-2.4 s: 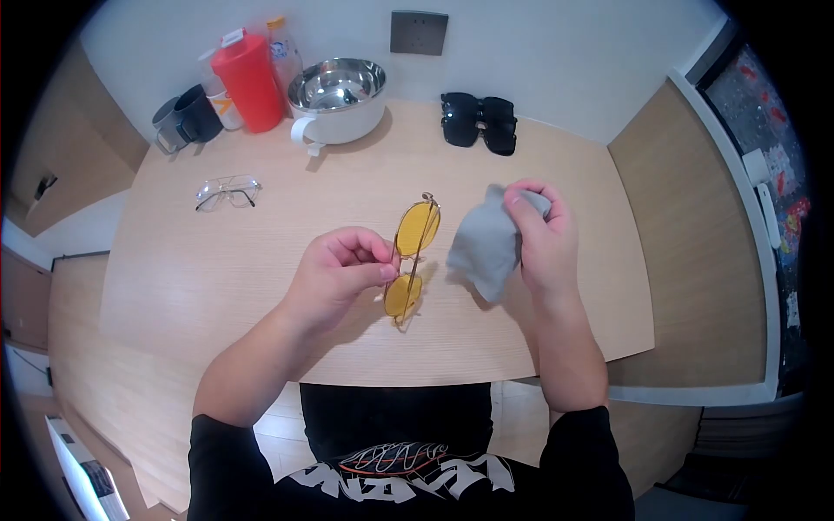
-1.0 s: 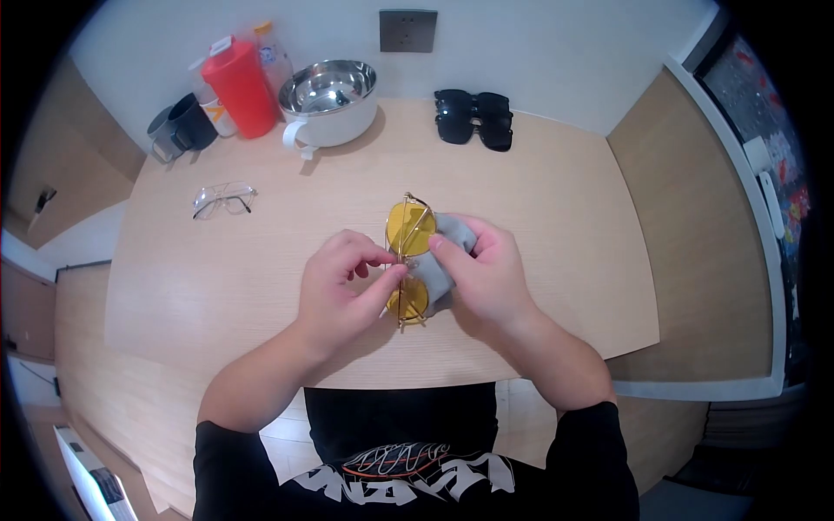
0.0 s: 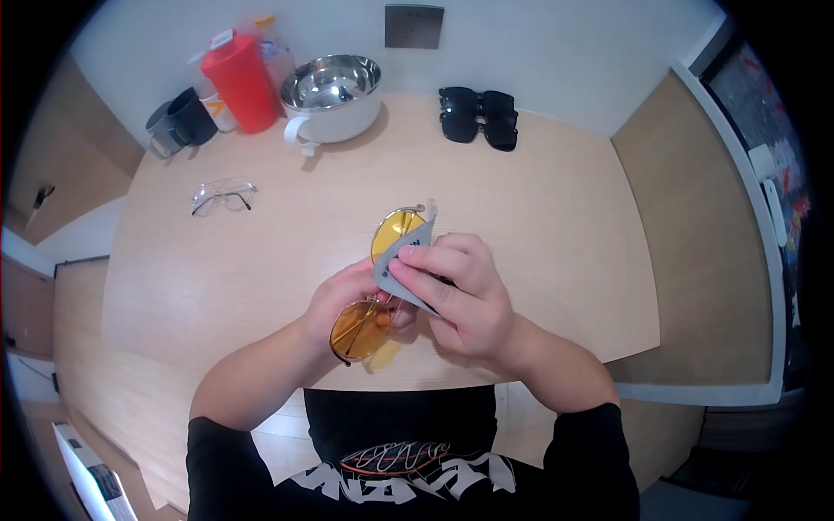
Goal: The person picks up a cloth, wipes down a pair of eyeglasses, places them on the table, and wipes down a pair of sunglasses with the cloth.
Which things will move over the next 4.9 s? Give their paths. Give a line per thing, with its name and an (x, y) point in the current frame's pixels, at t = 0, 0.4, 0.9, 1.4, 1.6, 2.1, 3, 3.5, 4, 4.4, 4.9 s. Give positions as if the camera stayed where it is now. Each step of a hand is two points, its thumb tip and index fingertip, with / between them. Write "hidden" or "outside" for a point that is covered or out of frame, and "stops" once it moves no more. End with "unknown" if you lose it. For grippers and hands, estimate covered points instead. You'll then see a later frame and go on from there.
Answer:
yellow-tinted sunglasses: (382, 284) (361, 282) (372, 300) (377, 300) (381, 310) (380, 307) (372, 315) (375, 314) (385, 313) (389, 301) (368, 302)
gray cleaning cloth: (407, 264) (409, 251) (406, 256) (387, 289) (423, 240) (411, 252) (414, 234) (418, 230) (421, 227) (396, 275) (419, 273)
left hand: (386, 276)/(388, 283) (354, 236)/(355, 290) (379, 246)/(370, 305) (384, 261)/(366, 298) (396, 271)/(368, 313) (390, 262)/(375, 313) (385, 255)/(360, 322) (386, 258)/(364, 320) (400, 270)/(374, 311) (399, 268)/(395, 299) (376, 250)/(356, 307)
right hand: (420, 299)/(397, 273) (413, 278)/(391, 225) (413, 298)/(389, 253) (407, 320)/(369, 298) (426, 280)/(410, 236) (414, 297)/(391, 256) (433, 276)/(412, 243) (428, 277)/(415, 245) (424, 292)/(410, 258) (406, 318)/(380, 282) (433, 276)/(408, 252)

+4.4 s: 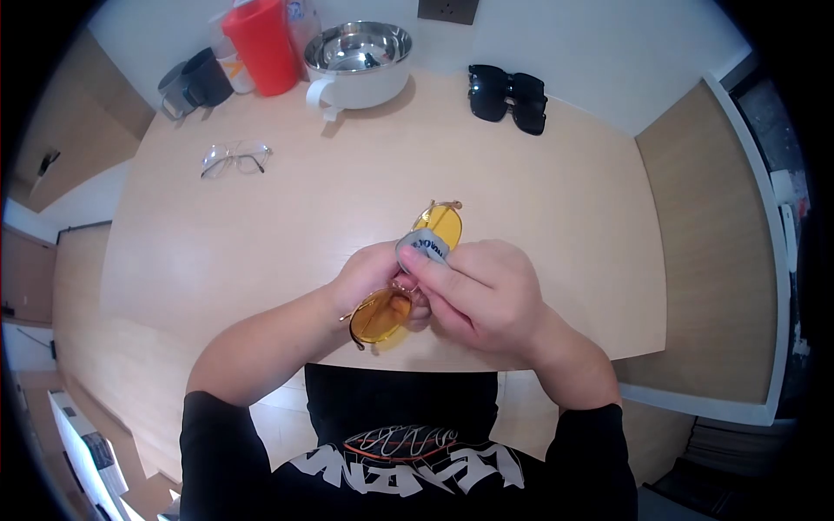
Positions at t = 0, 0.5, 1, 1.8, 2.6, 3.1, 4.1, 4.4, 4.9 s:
yellow-tinted sunglasses: (409, 276) (389, 276) (391, 277) (389, 271) (374, 259) (367, 250) (371, 238) stops
gray cleaning cloth: (424, 249) (448, 248) (443, 249) (429, 298) (416, 314) (421, 307) (406, 269) (467, 258) (387, 270)
left hand: (422, 242)/(416, 275) (402, 221)/(376, 281) (409, 231)/(376, 281) (387, 213)/(402, 274) (367, 200)/(362, 265) (365, 195)/(361, 255) (357, 187)/(368, 232) (355, 194)/(363, 247) (367, 192)/(374, 239)
right hand: (429, 295)/(407, 255) (462, 253)/(440, 225) (453, 261)/(423, 227) (439, 293)/(397, 270) (428, 303)/(382, 287) (425, 322)/(397, 276) (411, 293)/(393, 248) (492, 216)/(478, 197) (393, 318)/(367, 288)

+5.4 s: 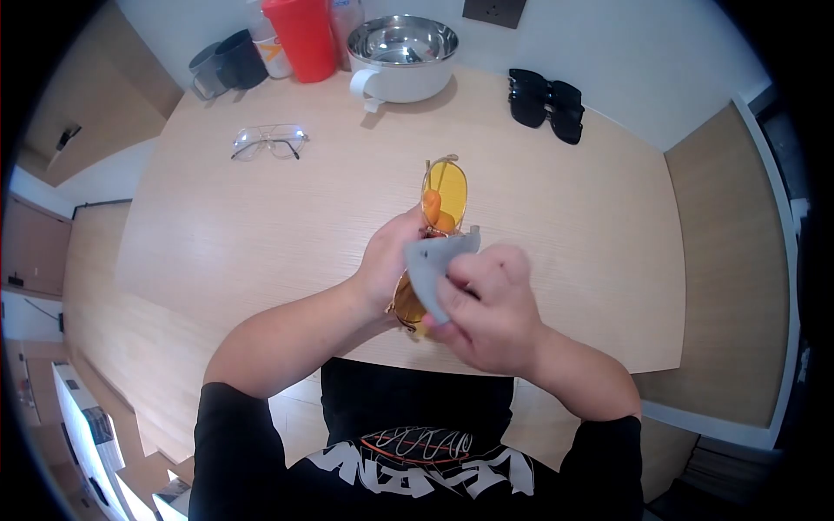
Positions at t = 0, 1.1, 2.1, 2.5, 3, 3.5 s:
yellow-tinted sunglasses: (430, 240) (420, 221) (432, 224) (413, 216) (416, 216) (423, 209)
gray cleaning cloth: (433, 267) (517, 283) (408, 291) (412, 297) (451, 240) (422, 245)
left hand: (425, 192)/(430, 229) (416, 178)/(406, 233) (417, 171)/(422, 220) (404, 166)/(403, 226) (411, 166)/(420, 202) (409, 180)/(442, 193)
right hand: (431, 321)/(413, 283) (491, 305)/(497, 258) (435, 319)/(408, 288) (426, 337)/(403, 319) (451, 328)/(438, 255) (430, 307)/(410, 280)

